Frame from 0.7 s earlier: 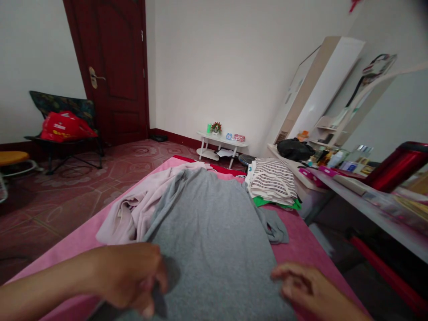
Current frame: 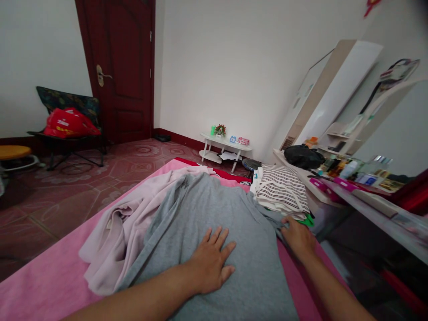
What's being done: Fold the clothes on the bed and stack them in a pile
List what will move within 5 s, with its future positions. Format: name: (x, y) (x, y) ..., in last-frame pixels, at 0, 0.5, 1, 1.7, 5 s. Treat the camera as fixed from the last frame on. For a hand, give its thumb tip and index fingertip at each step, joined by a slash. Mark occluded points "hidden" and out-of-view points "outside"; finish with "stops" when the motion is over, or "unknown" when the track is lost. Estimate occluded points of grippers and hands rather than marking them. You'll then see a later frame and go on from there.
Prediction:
grey shirt with black lettering: (217, 241) (212, 237) (202, 246) (204, 249) (212, 255)
right hand: (282, 230)/(280, 225) (235, 224)/(235, 215) (238, 225)/(236, 217) (238, 225)/(237, 218) (278, 291)/(261, 271)

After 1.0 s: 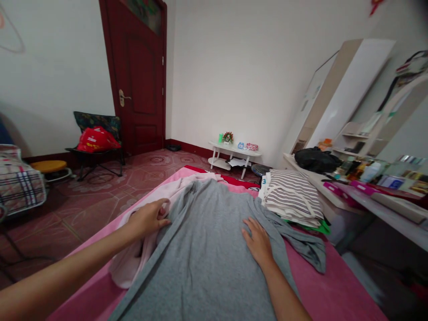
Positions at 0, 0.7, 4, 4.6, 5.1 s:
grey shirt with black lettering: (211, 250) (212, 251) (219, 257) (220, 268) (223, 266)
left hand: (168, 219)/(169, 202) (169, 196)/(172, 194) (161, 267)/(178, 270) (174, 255)/(177, 260) outside/(207, 315)
right hand: (245, 229)/(244, 221) (246, 230)/(244, 222) (288, 299)/(271, 277) (292, 299)/(283, 294) (300, 304)/(278, 277)

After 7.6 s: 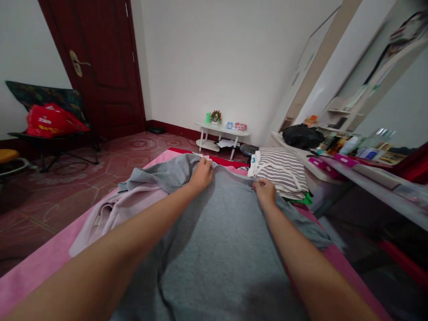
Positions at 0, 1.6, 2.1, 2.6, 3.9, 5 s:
grey shirt with black lettering: (221, 241) (202, 295) (204, 290) (214, 277) (213, 240) (207, 243)
left hand: (210, 173)/(213, 166) outside outside (156, 305)/(149, 299) (202, 230)/(209, 219) (129, 137)/(127, 142)

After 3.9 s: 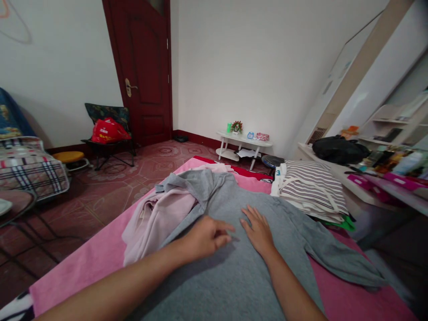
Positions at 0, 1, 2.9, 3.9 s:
grey shirt with black lettering: (237, 250) (231, 252) (257, 252) (260, 251)
left hand: (229, 237)/(235, 227) (170, 148)/(168, 151) outside (241, 230)/(240, 214)
right hand: (244, 219)/(243, 210) (246, 220)/(244, 211) (269, 208)/(267, 204) (232, 193)/(232, 186)

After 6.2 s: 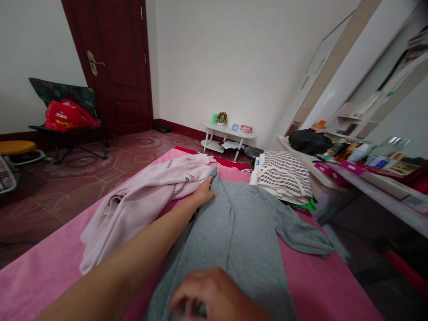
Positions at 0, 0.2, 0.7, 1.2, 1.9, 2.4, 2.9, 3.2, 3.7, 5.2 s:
left hand: (215, 195)/(213, 177) (214, 194)/(212, 177) (219, 197)/(228, 190) (222, 198)/(223, 190) (228, 241)/(226, 218) stops
right hand: (184, 317)/(178, 303) (184, 316)/(179, 307) (241, 226)/(232, 213) (241, 220)/(237, 219) (295, 213)/(297, 206) (311, 231)/(317, 234) (280, 216)/(278, 208) (272, 229)/(276, 227) (321, 217)/(337, 217) (311, 211)/(314, 219)

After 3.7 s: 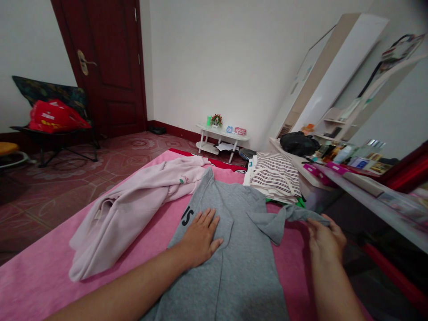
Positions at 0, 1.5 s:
right hand: (308, 214)/(322, 213) (299, 208)/(302, 216)

